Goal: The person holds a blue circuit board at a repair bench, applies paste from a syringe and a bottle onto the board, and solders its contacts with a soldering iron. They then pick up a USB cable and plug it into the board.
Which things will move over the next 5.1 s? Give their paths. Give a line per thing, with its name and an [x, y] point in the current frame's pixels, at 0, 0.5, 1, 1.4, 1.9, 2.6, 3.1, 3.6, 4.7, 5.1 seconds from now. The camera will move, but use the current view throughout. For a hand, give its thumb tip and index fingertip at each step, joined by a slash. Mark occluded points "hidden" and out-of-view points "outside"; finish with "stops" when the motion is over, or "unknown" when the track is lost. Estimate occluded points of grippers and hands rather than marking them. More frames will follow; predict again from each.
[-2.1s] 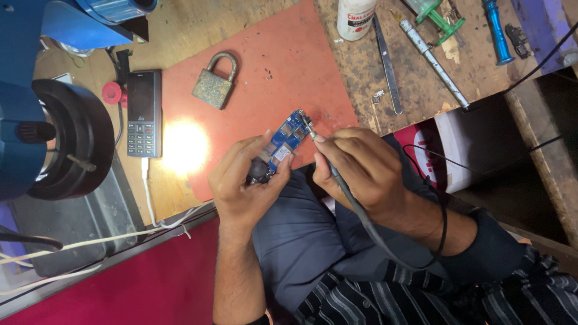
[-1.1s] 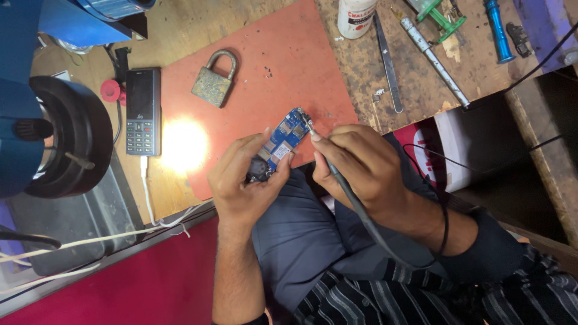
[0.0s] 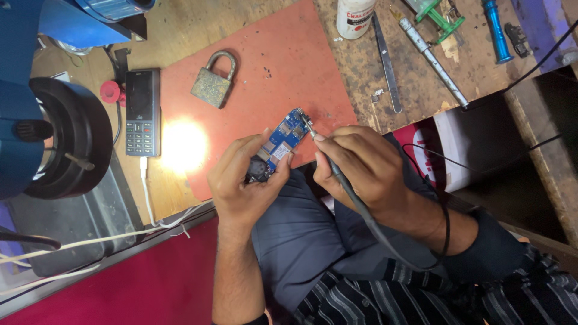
corded soldering iron: [345, 183] [345, 183] [345, 183] [345, 183] [345, 183] [347, 180] [353, 176] [386, 159] [357, 173] [353, 172]
right hand: [320, 154]/[320, 137] [320, 153]/[320, 138] [321, 152]/[319, 135] [321, 151]/[319, 134] [322, 151]/[319, 136] [324, 150]/[321, 135] [328, 146]/[328, 132] [352, 121]/[355, 105] [331, 144]/[332, 133] [329, 146]/[329, 133]

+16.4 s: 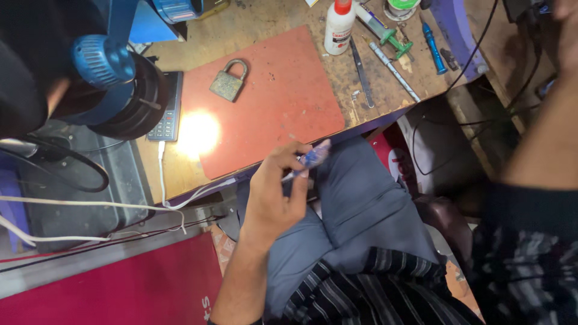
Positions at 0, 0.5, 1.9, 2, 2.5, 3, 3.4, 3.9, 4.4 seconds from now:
blue circuit board: [308, 160] [337, 182] [343, 189] [344, 190] [346, 197] [345, 193] [349, 192] [298, 147] [268, 141]
white bottle with red nozzle: [339, 28] [339, 28] [339, 28] [339, 28] [339, 28] [339, 28] [339, 28] [339, 28] [347, 62]
left hand: [303, 173]/[295, 165] [330, 189]/[329, 190] [336, 197]/[327, 202] [337, 199]/[329, 204] [337, 201]/[332, 205] [335, 201]/[330, 198] [332, 190]/[329, 190] [303, 158]/[293, 133] [276, 146]/[258, 125]
right hand: outside [374, 173]/[369, 156] [364, 177]/[367, 172] [368, 178]/[371, 172] [381, 184]/[373, 183] [378, 187]/[373, 185] [382, 185]/[375, 183] [440, 75]/[444, 41] unknown

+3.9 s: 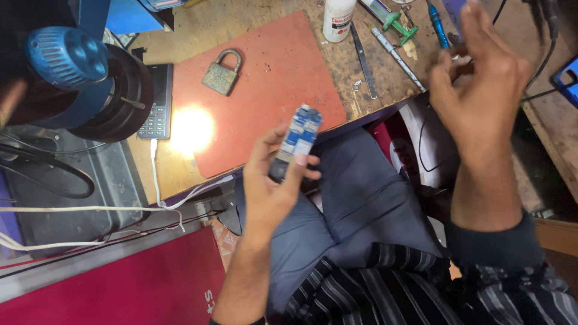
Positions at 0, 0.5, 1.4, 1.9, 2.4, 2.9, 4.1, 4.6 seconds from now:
blue circuit board: [296, 141] [265, 136] [271, 134] [271, 134] [270, 134] [271, 134] [268, 134] [340, 192]
white bottle with red nozzle: [339, 16] [348, 51] [364, 114] [343, 112] [354, 122] [341, 113] [322, 2] [322, 2]
left hand: [302, 152]/[291, 126] [273, 141]/[254, 119] [276, 143]/[263, 115] [279, 142]/[265, 115] [277, 142]/[264, 115] [279, 143]/[265, 114] [273, 144]/[263, 123] [338, 192]/[331, 177]

